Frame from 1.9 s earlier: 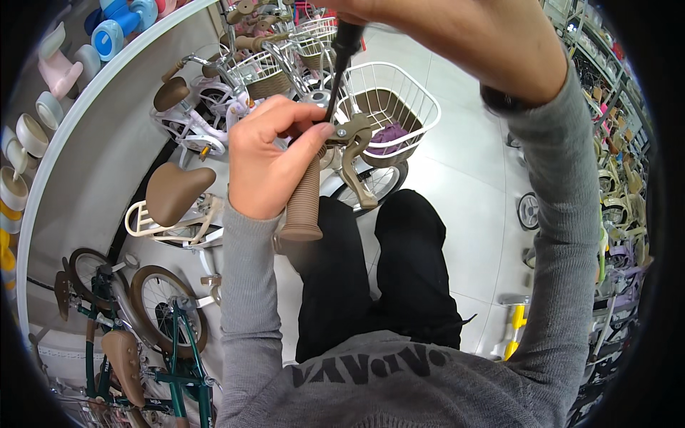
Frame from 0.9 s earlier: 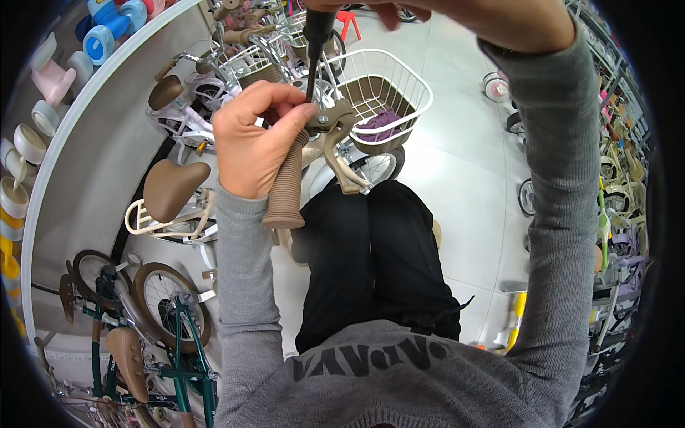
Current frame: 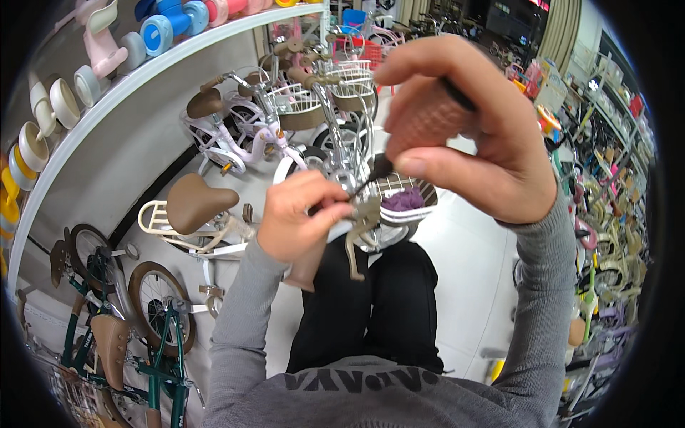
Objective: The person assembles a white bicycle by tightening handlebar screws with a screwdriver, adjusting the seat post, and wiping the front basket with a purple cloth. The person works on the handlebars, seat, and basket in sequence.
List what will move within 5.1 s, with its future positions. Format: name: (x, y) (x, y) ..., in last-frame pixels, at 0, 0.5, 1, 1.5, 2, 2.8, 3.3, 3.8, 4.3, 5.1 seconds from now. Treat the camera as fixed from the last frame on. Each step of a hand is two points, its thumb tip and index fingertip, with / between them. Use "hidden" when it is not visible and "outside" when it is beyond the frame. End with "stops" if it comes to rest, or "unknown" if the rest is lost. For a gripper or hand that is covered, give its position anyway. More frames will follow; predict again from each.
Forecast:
screwdriver with reddish-brown handle: (387, 163) (360, 29) (334, 32) (332, 34) (333, 36) (347, 39) (343, 34) (342, 35) (342, 36) (397, 79)
white bicycle with brown saddle and basket: (321, 227) (313, 203) (308, 203) (306, 202) (309, 200) (309, 201) (308, 201) (307, 202) (308, 201) (312, 215)
left hand: (345, 210)/(340, 198) (310, 74)/(312, 64) (313, 88)/(321, 76) (318, 86)/(323, 78) (322, 87)/(325, 80) (323, 88)/(325, 76) (323, 87)/(327, 78) (322, 87)/(327, 78) (322, 88)/(326, 78) (317, 86)/(324, 80)
right hand: (414, 158)/(392, 59) (362, 10)/outside (332, 19)/(333, 6) (331, 19)/(332, 2) (333, 22)/(334, 7) (347, 23)/(354, 14) (341, 22)/(345, 11) (344, 23)/(344, 7) (344, 24)/(348, 9) (428, 68)/(439, 52)

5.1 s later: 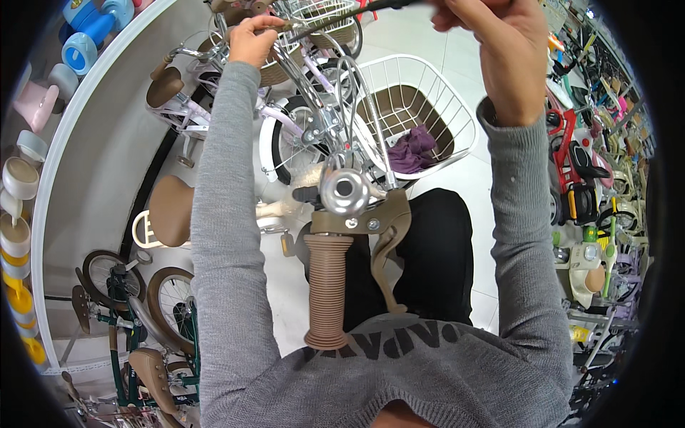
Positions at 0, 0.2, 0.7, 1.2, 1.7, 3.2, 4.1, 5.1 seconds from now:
screwdriver with reddish-brown handle: (391, 4) (450, 46) (509, 171) (472, 290) (400, 374) (565, 166) (516, 168) (525, 171)
white bicycle with brown saddle and basket: (305, 198) (304, 192) (279, 225) (293, 240) (319, 229) (326, 229) (305, 222) (335, 221)
left hand: (275, 33)/(282, 23) (290, 28)/(296, 14) (260, 102)/(264, 77) (285, 237)/(300, 184) (308, 202)/(325, 165) (315, 214)/(342, 176) (361, 219)/(374, 192) (309, 203)/(314, 170)
right hand: outside (512, 49)/(510, 9) (576, 178)/(580, 122) (556, 305)/(649, 188) unknown

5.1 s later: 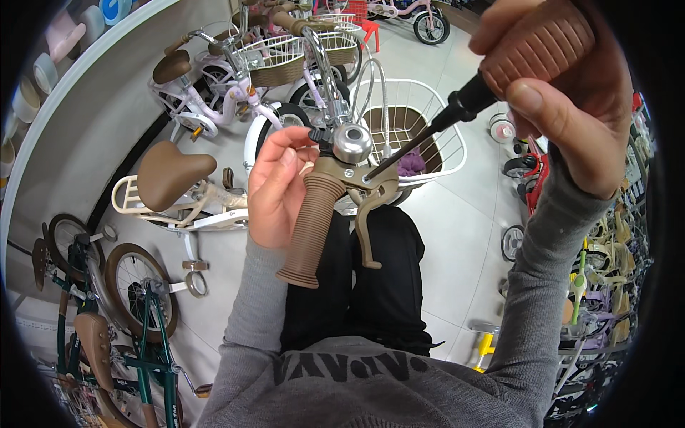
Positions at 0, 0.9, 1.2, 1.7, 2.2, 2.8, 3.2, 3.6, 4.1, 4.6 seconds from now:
screwdriver with reddish-brown handle: (471, 98) (441, 99) (449, 105) (485, 91) outside outside outside outside outside outside
white bicycle with brown saddle and basket: (310, 198) (316, 211) (248, 206) (305, 168) (308, 163) (313, 159) (313, 159) (316, 160) (317, 160) (314, 164)
left hand: (297, 155)/(305, 132) (327, 192)/(344, 169) (325, 193)/(340, 168) (277, 78)/(281, 72) (303, 42)/(308, 33) (311, 48)/(312, 33) (311, 59)/(308, 41) (308, 70)/(307, 50) stops
right hand: (515, 95)/outside (512, 96)/outside (498, 88)/outside unknown

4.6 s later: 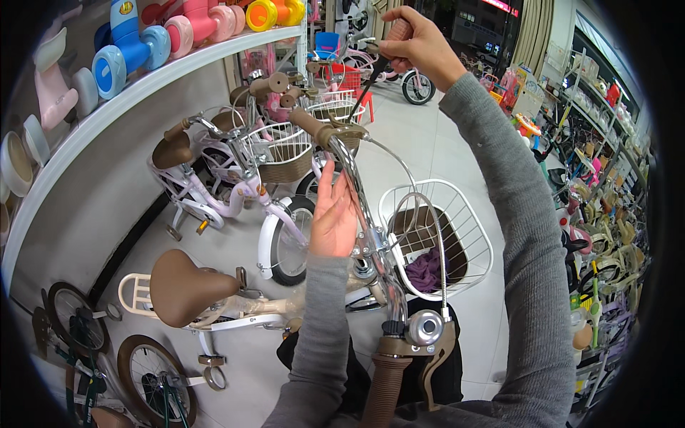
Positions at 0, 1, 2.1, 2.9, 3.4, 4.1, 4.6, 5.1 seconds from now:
screwdriver with reddish-brown handle: (380, 64) (384, 73) (460, 181) (417, 226) (409, 270) (409, 284) (415, 333) (396, 215)
white bicycle with brown saddle and basket: (351, 291) (349, 287) (310, 370) (296, 343) (279, 336) (274, 341) (268, 320) (288, 325)
left hand: (345, 201)/(332, 162) (346, 201)/(334, 161) outside/(346, 363) (134, 349)/(151, 343) (125, 350)/(144, 350) (132, 374)/(150, 367) (120, 364)/(132, 360) (134, 355)/(160, 356)
right hand: (381, 42)/(382, 21) (393, 59)/(396, 37) (482, 182)/(475, 170) (447, 226)/(445, 211) (440, 257)/(438, 240) (440, 276)/(438, 254) (436, 324)/(439, 298) (424, 212)/(423, 196)

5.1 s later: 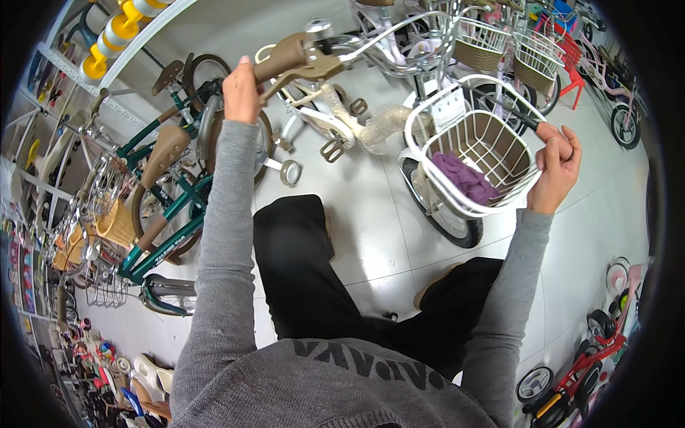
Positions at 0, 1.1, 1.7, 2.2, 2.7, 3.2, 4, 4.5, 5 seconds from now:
screwdriver with reddish-brown handle: (529, 121) hidden hidden hidden (571, 196) (561, 233) (441, 216) (423, 212) (444, 215)
white bicycle with brown saddle and basket: (377, 131) (370, 153) (393, 157) (396, 153) (406, 146) (408, 152) (430, 142) (425, 144) (430, 156)
left hand: (243, 55)/(261, 74) (543, 169)/(523, 131) (530, 207)/(524, 160) (535, 202)/(528, 157) (558, 146)/(538, 127) (519, 205)/(515, 154) (319, 74)/(318, 81) (328, 58)/(336, 63) (325, 77)/(330, 82)
right hand: (553, 138)/(561, 129) (571, 173)/(575, 163) (588, 203)/(593, 189) (586, 202)/(591, 189) (589, 207)/(587, 191) (593, 218)/(587, 211) (447, 169)/(444, 181) (415, 167)/(419, 183) (442, 162)/(443, 183)

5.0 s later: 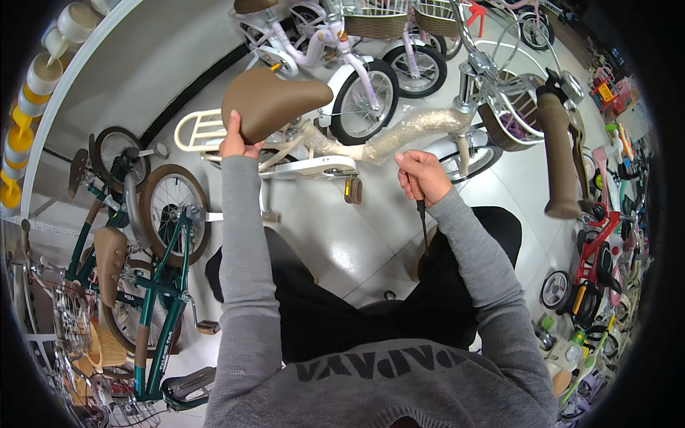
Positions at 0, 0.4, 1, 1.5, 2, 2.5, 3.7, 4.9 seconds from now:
screwdriver with reddish-brown handle: (421, 205) (414, 215) (407, 224) (376, 234) (351, 243) (345, 247) (351, 237) (339, 257)
white bicycle with brown saddle and basket: (375, 148) (376, 156) (354, 153) (361, 147) (354, 154) (348, 158) (354, 153) (352, 161)
left hand: (234, 110)/(241, 112) (248, 124)/(255, 121) (256, 100)/(260, 101) (266, 91)/(266, 92) (242, 98)/(243, 97) (232, 104)/(236, 104) (248, 108)/(250, 107) (233, 126)/(239, 123)
right hand: (397, 154)/(406, 175) (373, 182)/(379, 189) (366, 201)/(370, 186) (375, 198)/(381, 189) (329, 213)/(336, 218) (323, 220)/(326, 220) (324, 199)/(329, 202) (305, 217)/(312, 219)

